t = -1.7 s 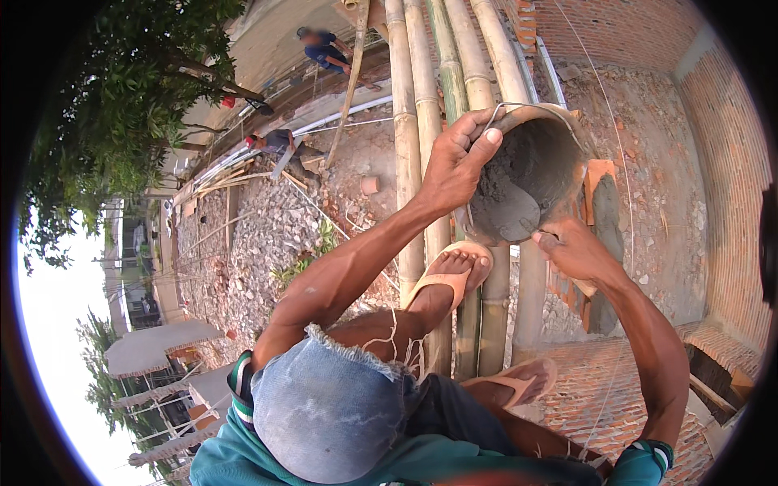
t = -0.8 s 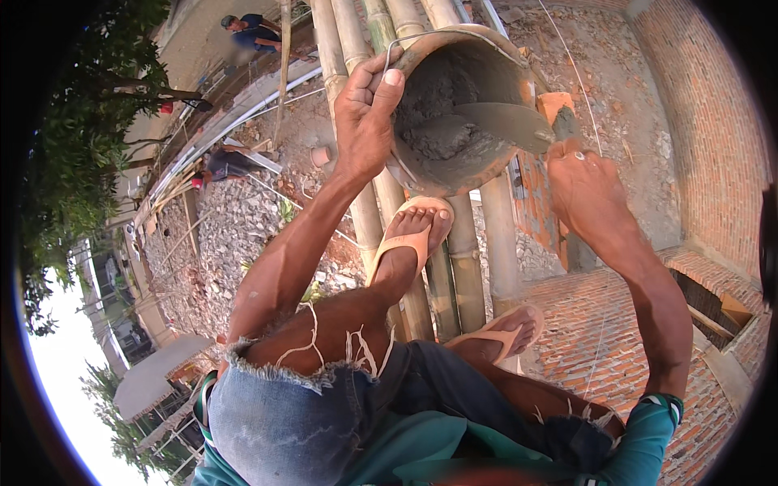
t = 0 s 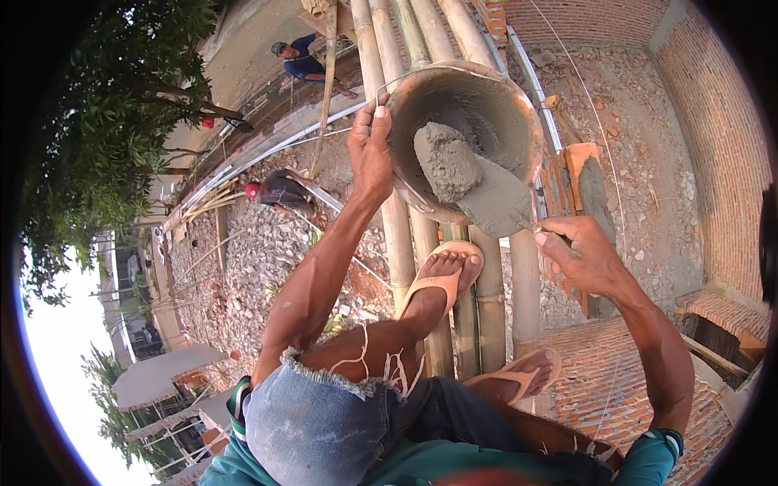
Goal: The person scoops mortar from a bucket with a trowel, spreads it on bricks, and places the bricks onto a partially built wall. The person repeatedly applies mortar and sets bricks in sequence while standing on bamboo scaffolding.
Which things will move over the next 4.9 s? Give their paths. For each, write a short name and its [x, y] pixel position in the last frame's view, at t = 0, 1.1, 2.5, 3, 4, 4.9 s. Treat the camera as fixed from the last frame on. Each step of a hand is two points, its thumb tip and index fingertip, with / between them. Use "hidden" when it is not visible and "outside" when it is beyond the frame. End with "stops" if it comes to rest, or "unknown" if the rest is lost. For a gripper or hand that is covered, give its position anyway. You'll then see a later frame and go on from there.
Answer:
mortar bucket: [462, 141] [416, 131] [442, 131] stops
steel trowel with wooden handle: [498, 203] [584, 180] [598, 203] [611, 196] [565, 205] [572, 329]
left hand: [383, 109]/[389, 97] [357, 97]/[361, 97] [586, 121]/[588, 143] [562, 137]/[560, 143] [535, 115]/[533, 120] [533, 129]/[528, 125]
right hand: [539, 236]/[551, 245] [622, 236]/[613, 255] [616, 243]/[619, 252] [633, 219]/[627, 235] [550, 235]/[558, 243] [553, 369]/[555, 375]

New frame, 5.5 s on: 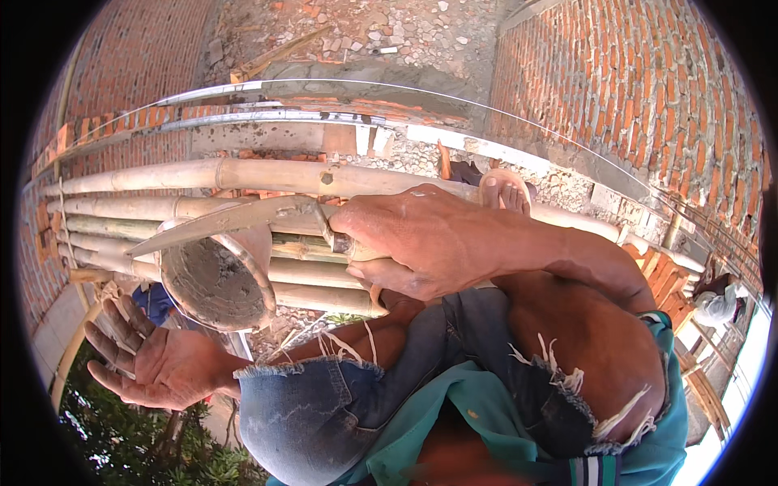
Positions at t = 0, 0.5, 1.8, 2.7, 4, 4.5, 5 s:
steel trowel with wooden handle: [243, 219] [664, 253] [654, 277] [603, 237] [493, 73] [454, 92] [447, 106]
orange brick with pale speckles: hidden hidden [597, 269] [453, 95] [438, 92] stops
left hand: [122, 398]/[85, 357] [120, 245]/[140, 120] [576, 296]/[588, 249] [429, 120]/[458, 72] [403, 88]/[371, 84] [406, 89]/[382, 87] [404, 99]/[386, 101]
right hand: [380, 267]/[364, 226] [615, 271]/[623, 283] [595, 292]/[602, 284] [569, 264]/[567, 253] [551, 119]/[552, 105] [516, 121]/[511, 100] [507, 127]/[500, 105]

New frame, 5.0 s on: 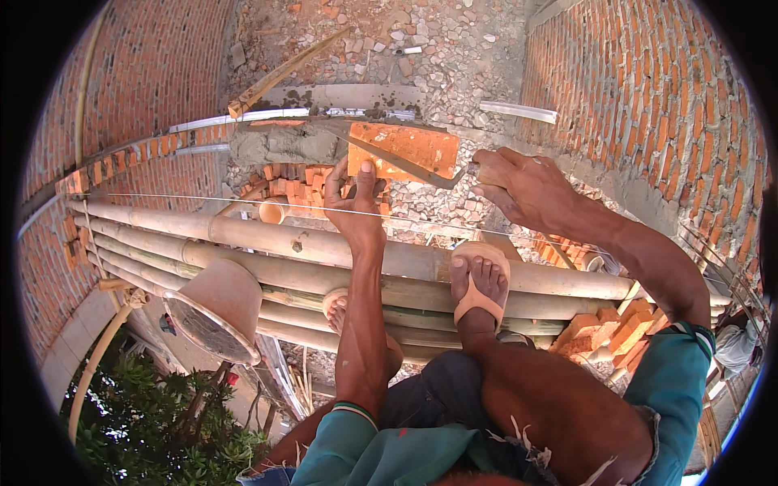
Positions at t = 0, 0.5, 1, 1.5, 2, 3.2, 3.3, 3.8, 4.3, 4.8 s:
steel trowel with wooden handle: [413, 168] [406, 160] [451, 104] [400, 84] [293, 84] [662, 319] [647, 326] [604, 280] [626, 304] [625, 291]
orange brick with pale speckles: [404, 153] [400, 130] [402, 150] [405, 147] [402, 152] stops
orange brick: hidden hidden hidden hidden hidden [631, 311] [619, 310] [426, 323] [298, 178] [309, 139]
left hand: [365, 163]/[354, 159] [372, 164]/[347, 165] [417, 157]/[392, 166] [422, 150]/[396, 158] [387, 182]/[368, 179] [548, 279]/[557, 251] [567, 308]/[578, 258] [395, 354]/[434, 276] [313, 198]/[306, 144] [308, 145]/[326, 107]
right hand: [484, 191]/[482, 160] [503, 163]/[498, 137] [507, 91]/[507, 77] [464, 73]/[463, 58] [403, 122]/[400, 89] [617, 327]/[626, 326] [608, 328]/[617, 315] [526, 346]/[530, 276] [558, 326]/[566, 273] [558, 316]/[563, 275]

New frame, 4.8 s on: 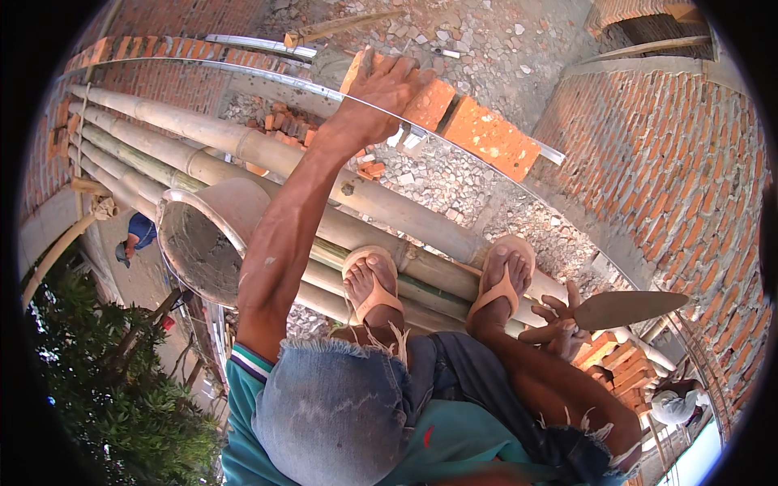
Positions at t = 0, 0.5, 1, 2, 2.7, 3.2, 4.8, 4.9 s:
steel trowel with wooden handle: [622, 310] [690, 244] [588, 95] [416, 85] [412, 109] [451, 62] [537, 78] [487, 152]
left hand: [395, 96]/[431, 69] [404, 93]/[436, 71] [368, 109]/[337, 103] [411, 112]/[395, 119] [405, 124]/[383, 126] [404, 120]/[374, 118] [379, 102]/[353, 91] [335, 83]/[319, 72]
right hand: [568, 319]/[571, 288] [656, 299]/[644, 291] [613, 170]/[615, 163] [501, 138]/[496, 102] [498, 151]/[489, 113] [525, 112]/[520, 92] [566, 176]/[573, 151] [541, 250]/[551, 231]

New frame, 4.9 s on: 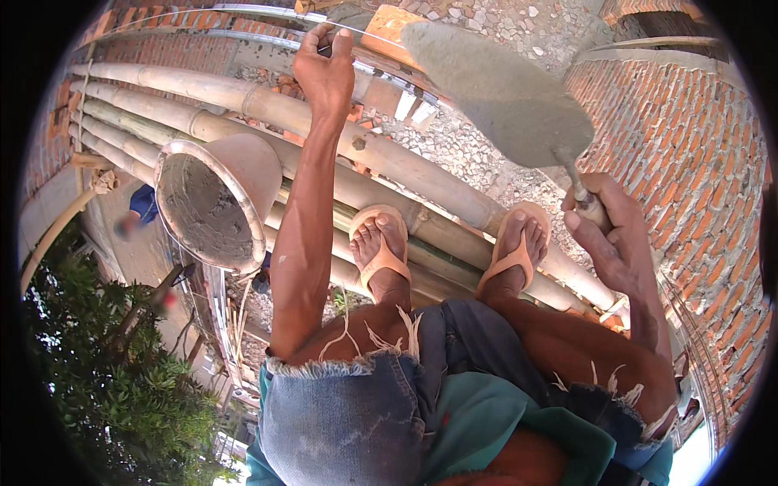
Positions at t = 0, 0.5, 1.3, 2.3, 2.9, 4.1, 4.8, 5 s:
steel trowel with wooden handle: [511, 103] [415, 91] [447, 89] [461, 100] [414, 86] [565, 181] [450, 142] [638, 124]
orange brick: [391, 33] [417, 40] [409, 41] [412, 40] [419, 38] [421, 40] stops
left hand: [352, 34]/[335, 24] [397, 22]/outside [389, 27]/[380, 5] [396, 23]/outside [385, 17]/outside [381, 17]/outside [178, 227]/[192, 208] [182, 234]/[190, 223]
right hand: [565, 207]/[573, 189] [451, 127]/[460, 125] [480, 152]/[476, 162] [471, 158]/[457, 175] [443, 150]/[458, 135] [576, 240]/[585, 230] [565, 217]/[582, 193] [625, 237]/[647, 248]

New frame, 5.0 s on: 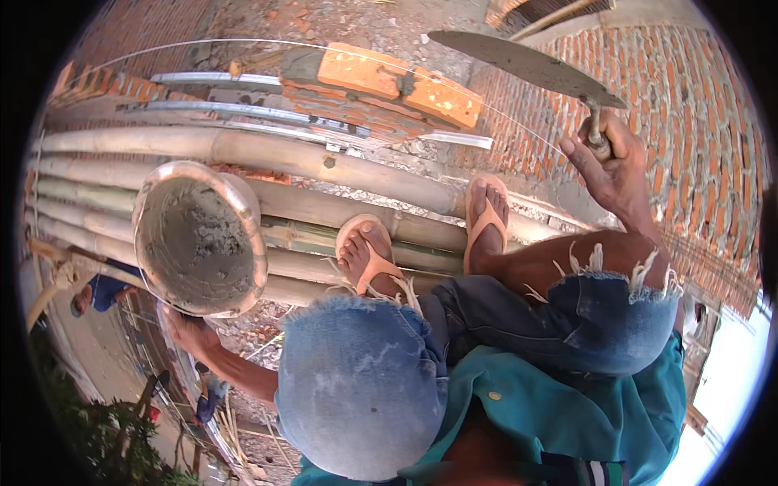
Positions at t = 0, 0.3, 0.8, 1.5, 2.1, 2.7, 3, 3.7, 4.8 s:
steel trowel with wooden handle: [541, 69] [631, 231] [589, 285] outside outside outside outside hidden [713, 98]
broken half brick: hidden [557, 288] [561, 281] outside [275, 93] [275, 77] [276, 127] outside outside
left hand: [161, 306]/[166, 296] [87, 229]/[72, 215] [465, 109]/[456, 85] outside [254, 91]/[253, 103] [271, 85]/[278, 91] [283, 142]/[265, 146] outside outside
right hand: [566, 143]/[585, 146] [601, 256]/[597, 269] [547, 295]/[552, 294] [598, 38]/[603, 24] [543, 48]/[548, 53] [510, 31]/[511, 35] [473, 41]/[475, 38] outside outside

